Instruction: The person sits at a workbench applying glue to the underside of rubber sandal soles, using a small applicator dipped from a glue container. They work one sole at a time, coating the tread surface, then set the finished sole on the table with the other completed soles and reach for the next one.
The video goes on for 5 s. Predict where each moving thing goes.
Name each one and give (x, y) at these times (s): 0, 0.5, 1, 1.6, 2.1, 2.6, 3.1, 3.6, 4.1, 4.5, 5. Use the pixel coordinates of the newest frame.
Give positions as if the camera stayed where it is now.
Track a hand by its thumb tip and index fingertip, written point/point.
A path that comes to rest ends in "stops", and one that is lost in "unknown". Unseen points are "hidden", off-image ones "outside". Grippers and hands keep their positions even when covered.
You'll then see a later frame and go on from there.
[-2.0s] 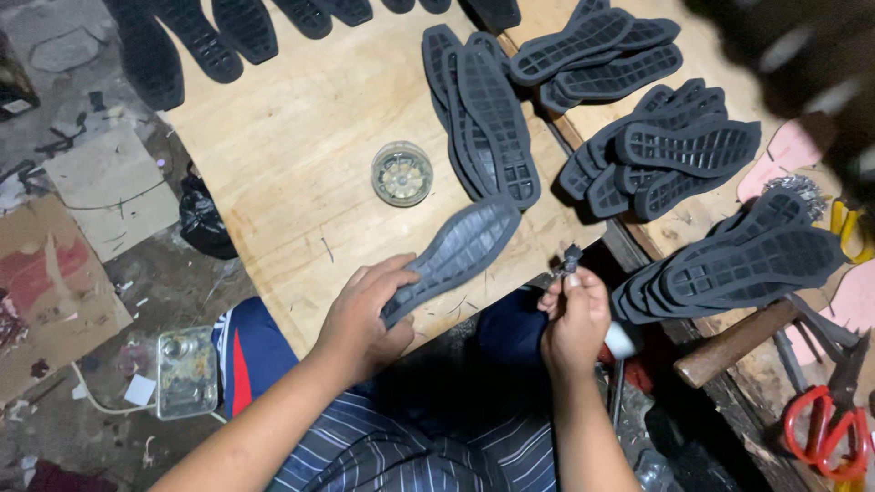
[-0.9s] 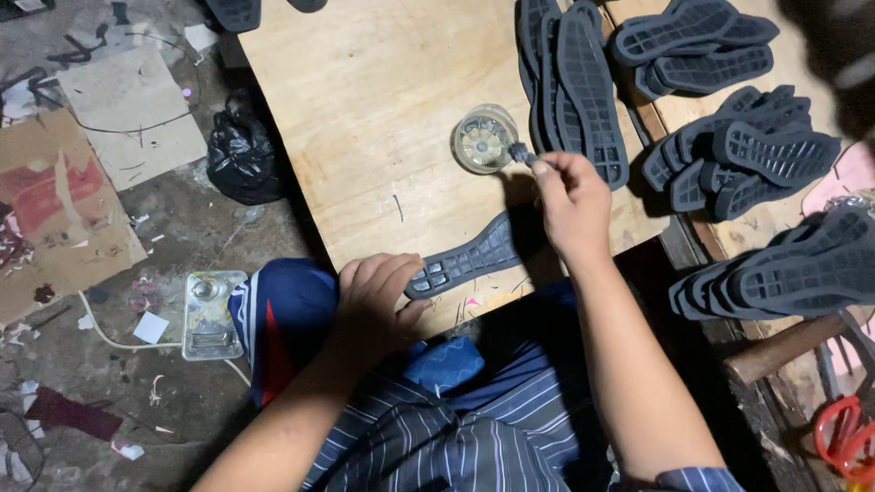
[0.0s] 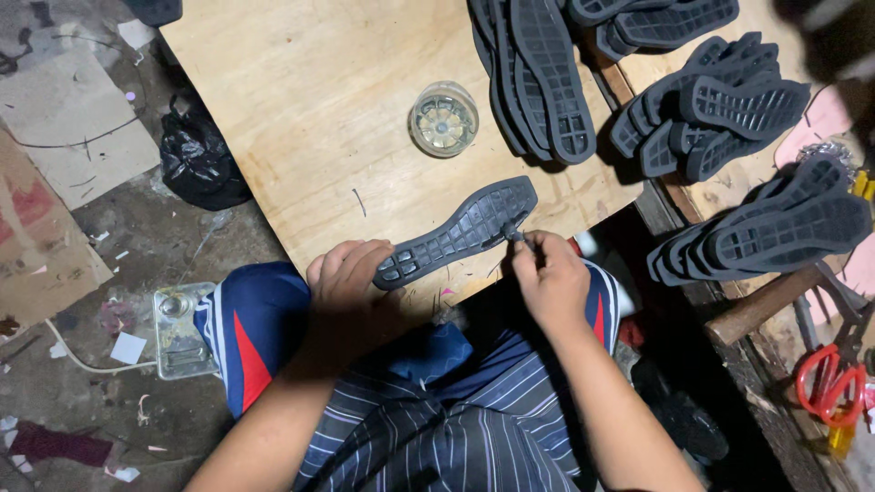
small glue applicator brush: (514, 234) (536, 210) (503, 189) (493, 192) (428, 244) (407, 252) (396, 244) (411, 276) (443, 258) (505, 236) (463, 122)
left hand: (404, 285)/(391, 249) (413, 292)/(388, 249) (414, 291)/(393, 251) (416, 298)/(388, 249) (413, 292)/(381, 238) (397, 289)/(373, 227) (396, 290)/(349, 221) (377, 278)/(346, 221) (373, 279)/(371, 242) (373, 282)/(378, 246) (399, 292)/(387, 243)
right hand: (527, 242)/(536, 236) (542, 218)/(552, 214) (509, 204)/(517, 201) (489, 206)/(498, 201) (438, 250)/(447, 242) (418, 258)/(426, 249) (405, 259)/(411, 247) (418, 285)/(423, 271) (448, 271)/(456, 265) (513, 242)/(520, 240) (472, 127)/(477, 114)

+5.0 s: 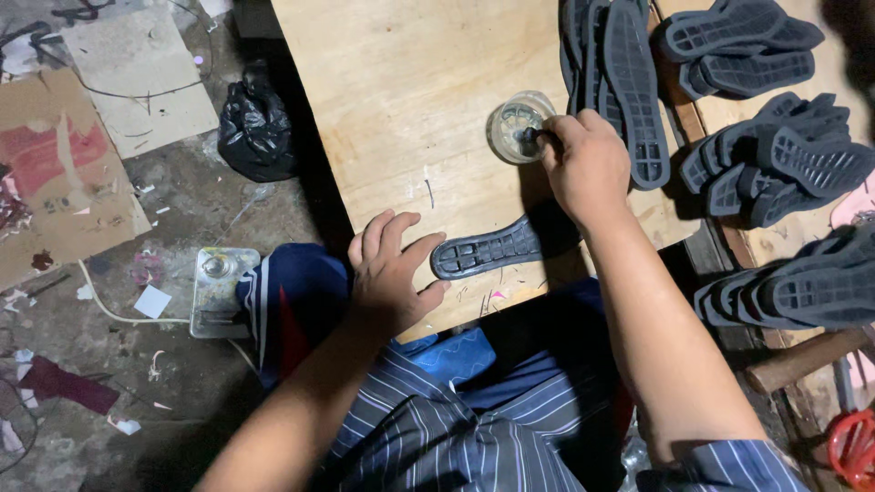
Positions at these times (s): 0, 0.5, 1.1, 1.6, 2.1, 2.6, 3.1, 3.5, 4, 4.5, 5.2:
small glue applicator brush: (533, 135) (560, 157) (555, 255) (522, 256) (488, 267) (454, 255) (474, 248) (545, 209) (615, 204) (601, 220) (498, 258)
left hand: (443, 289)/(441, 239) (445, 285)/(442, 240) (440, 284)/(438, 240) (441, 282)/(439, 239) (417, 275)/(426, 232) (414, 270)/(417, 224) (442, 289)/(429, 234) (440, 286)/(434, 235) (445, 283)/(433, 237) stops
right hand: (541, 141)/(548, 130) (576, 169)/(572, 168) (568, 265)/(579, 260) (523, 269)/(531, 261) (496, 278)/(503, 271) (454, 266)/(465, 255) (485, 259)/(494, 253) (547, 219)/(556, 218) (616, 210)/(624, 211) (607, 231)/(613, 226) (517, 266)/(525, 258)

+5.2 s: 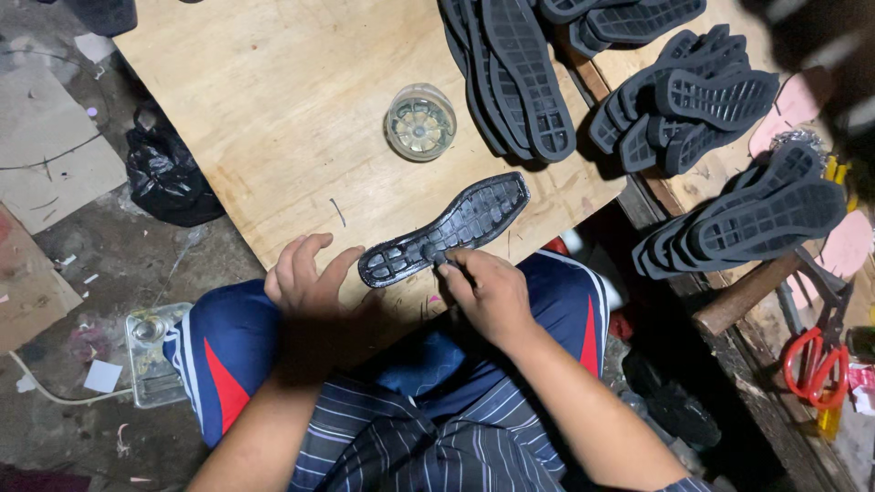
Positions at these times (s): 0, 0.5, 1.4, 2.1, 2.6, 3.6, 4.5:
black rubber sole: (448, 231) (448, 231) (448, 231) (448, 231) (448, 231) (419, 287) (215, 118)
small glue applicator brush: (437, 256) (437, 252) (452, 252) (401, 272) (407, 234) (565, 211) (546, 212)
left hand: (387, 290)/(362, 252) (381, 297)/(363, 253) (380, 298)/(353, 242) (398, 298)/(339, 223) (400, 300)/(344, 227) (390, 336)/(392, 273) (255, 181)/(241, 159)
right hand: (458, 260)/(464, 250) (452, 254)/(459, 244) (455, 264)/(465, 257) (411, 282)/(417, 268) (413, 246)/(421, 239) (575, 222)/(574, 221) (559, 221)/(562, 216)

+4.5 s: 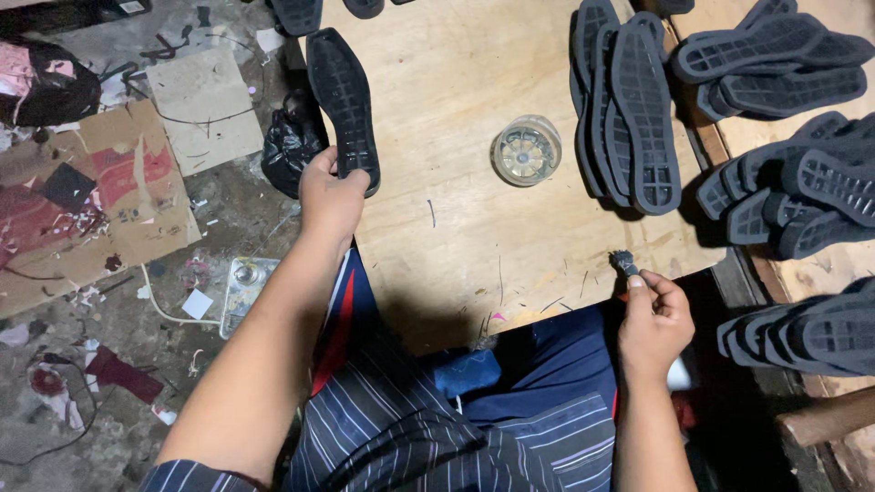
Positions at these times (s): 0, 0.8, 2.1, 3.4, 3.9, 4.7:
black rubber sole: (645, 115) (642, 119) (502, 277) (503, 265) stops
small glue applicator brush: (626, 267) (663, 278) (549, 148) (588, 264) (538, 240) (595, 232)
left hand: (360, 172)/(354, 151) (645, 203)/(645, 225) (444, 313)/(427, 266) (429, 305)/(423, 256) (429, 307)/(424, 261) (434, 309)/(427, 265)
right hand: (638, 279)/(643, 275) (668, 293)/(666, 292) (560, 150)/(570, 145) (596, 272)/(608, 269) (541, 253)/(553, 250) (598, 244)/(606, 244)

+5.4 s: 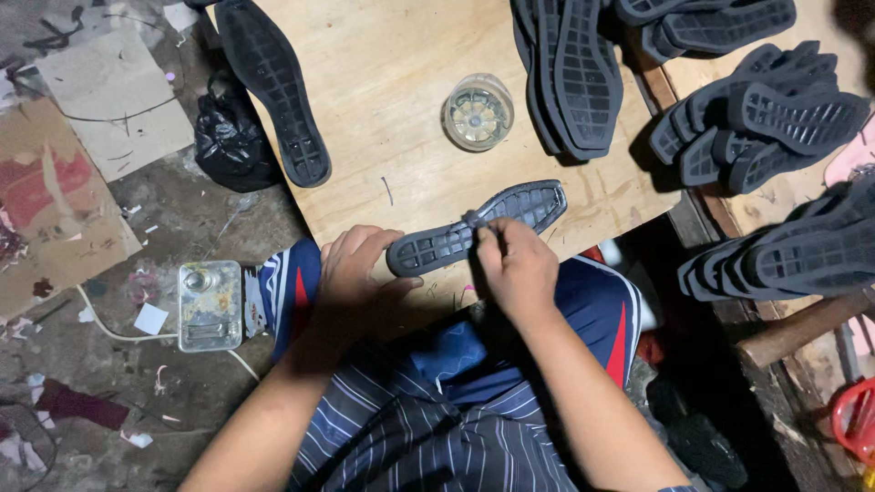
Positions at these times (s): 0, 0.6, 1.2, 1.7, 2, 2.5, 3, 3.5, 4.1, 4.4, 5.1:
small glue applicator brush: (476, 221) (517, 170) (501, 113) (447, 229) (453, 225) (413, 243) (432, 263) (479, 249) (563, 235) (534, 244) (569, 223)
left hand: (418, 287)/(400, 240) (416, 286)/(406, 233) (418, 277)/(405, 226) (414, 276)/(403, 220) (417, 275)/(401, 220) (376, 264)/(374, 210) (373, 258)/(373, 206) (415, 279)/(403, 211) stops
right hand: (479, 236)/(487, 233) (527, 185)/(535, 180) (513, 118)/(522, 114) (465, 237)/(473, 229) (463, 233)/(471, 228) (425, 252)/(431, 241) (445, 270)/(452, 261) (489, 257)/(498, 252) (569, 242)/(580, 240) (542, 255)/(551, 250) (586, 230)/(589, 227)

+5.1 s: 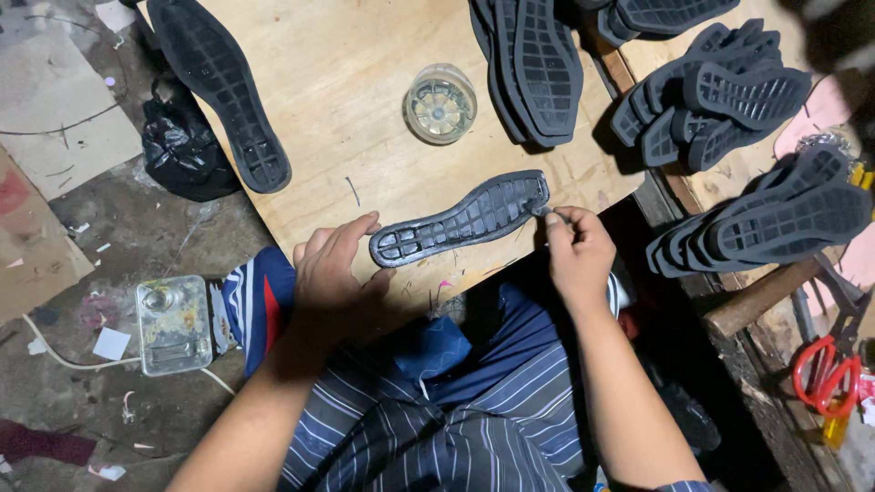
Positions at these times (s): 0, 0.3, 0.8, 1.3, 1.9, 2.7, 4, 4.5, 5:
small glue applicator brush: (540, 210) (547, 198) (512, 183) (509, 206) (529, 210) (427, 234) (430, 250) (469, 204) (536, 167)
left hand: (388, 279)/(373, 216) (389, 278)/(373, 216) (392, 277)/(373, 216) (389, 279)/(372, 216) (388, 276)/(374, 215) (394, 273)/(378, 212) (368, 277)/(365, 208) (397, 277)/(374, 205) (394, 280)/(372, 209)
right hand: (557, 216)/(560, 213) (563, 201)/(566, 201) (525, 193)/(532, 188) (509, 223)/(515, 220) (533, 218)/(537, 216) (426, 253)/(435, 246) (439, 259)/(445, 249) (475, 216)/(484, 212) (546, 173)/(555, 174)

